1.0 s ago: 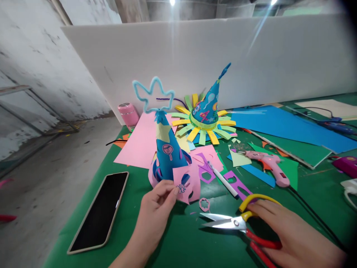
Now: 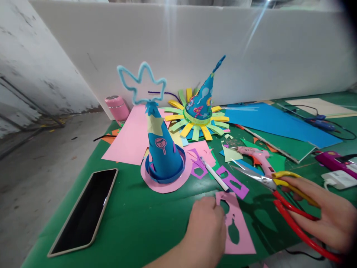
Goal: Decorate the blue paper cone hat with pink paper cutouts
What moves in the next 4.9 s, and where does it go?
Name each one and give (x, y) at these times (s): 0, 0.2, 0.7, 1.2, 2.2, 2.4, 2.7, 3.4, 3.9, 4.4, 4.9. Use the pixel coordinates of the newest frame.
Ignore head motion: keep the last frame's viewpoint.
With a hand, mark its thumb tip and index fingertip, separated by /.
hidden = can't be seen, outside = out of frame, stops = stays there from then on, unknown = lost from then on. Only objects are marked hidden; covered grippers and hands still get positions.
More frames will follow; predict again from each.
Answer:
scissors with red and yellow handles: (269, 183) (264, 178) (245, 161) (256, 152) (182, 187) (172, 190) (176, 194) (179, 198) stops
small pink cutout with a drawn pattern: hidden hidden hidden hidden (193, 197) (181, 198) (183, 207) (186, 214) stops
pink paper with cut-out holes: (233, 223) (252, 226) (220, 207) (213, 206) (203, 211) stops
white marker pen: (215, 175) (215, 175) (215, 175) (215, 175) (215, 175) (213, 174) (211, 172) (204, 173) (191, 179) (187, 182) (187, 182)
irregular purple paper scrap: (197, 164) (197, 164) (197, 164) (197, 164) (197, 164) (197, 164) (197, 164) (197, 164) (197, 164) (199, 171) (205, 180)
blue cone hat with pink brim and pipe-cleaner crown: (162, 149) (162, 149) (162, 149) (162, 149) (152, 153) stops
left hand: (222, 218)/(224, 225) (244, 241)/(244, 244) (205, 209)/(211, 213) (191, 194)/(198, 195) (192, 196)/(196, 198) (179, 196)/(181, 196) (181, 201)/(184, 209) (183, 207)/(191, 222) (184, 208)/(191, 226) (184, 208)/(191, 218) (185, 208)/(189, 218)
right hand: (286, 200)/(278, 179) (279, 194)/(273, 175) (252, 176)/(255, 162) (264, 166)/(268, 156) (199, 217)/(198, 187) (215, 186)/(211, 175) (217, 176)/(213, 170) (205, 176)/(203, 175) (196, 187)/(193, 181) (203, 175)/(198, 167) (210, 171)/(203, 162)

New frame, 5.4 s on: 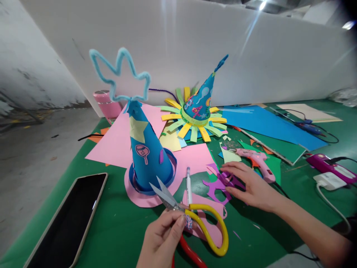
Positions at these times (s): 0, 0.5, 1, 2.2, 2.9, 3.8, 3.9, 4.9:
irregular purple paper scrap: (216, 186) (219, 189) (223, 174) (197, 161) (191, 156) (201, 158) (201, 158) (191, 166)
rectangular purple paper scrap with holes: (233, 181) (239, 191) (239, 191) (239, 191) (239, 191) (265, 200) (270, 203) (282, 201)
small plain pink paper sheet: (195, 158) (195, 158) (195, 158) (195, 158) (195, 158) (195, 158) (195, 158) (195, 173)
left hand: (185, 216)/(192, 222) (185, 216)/(192, 226) (185, 217)/(191, 226) (186, 216)/(192, 230) (185, 216)/(191, 228) stops
right hand: (227, 187)/(220, 171) (216, 178)/(213, 168) (230, 156)/(231, 158) (211, 146)/(215, 149) (206, 147)/(209, 148) (226, 199)/(215, 188) (229, 201)/(219, 191) (205, 183)/(198, 171)

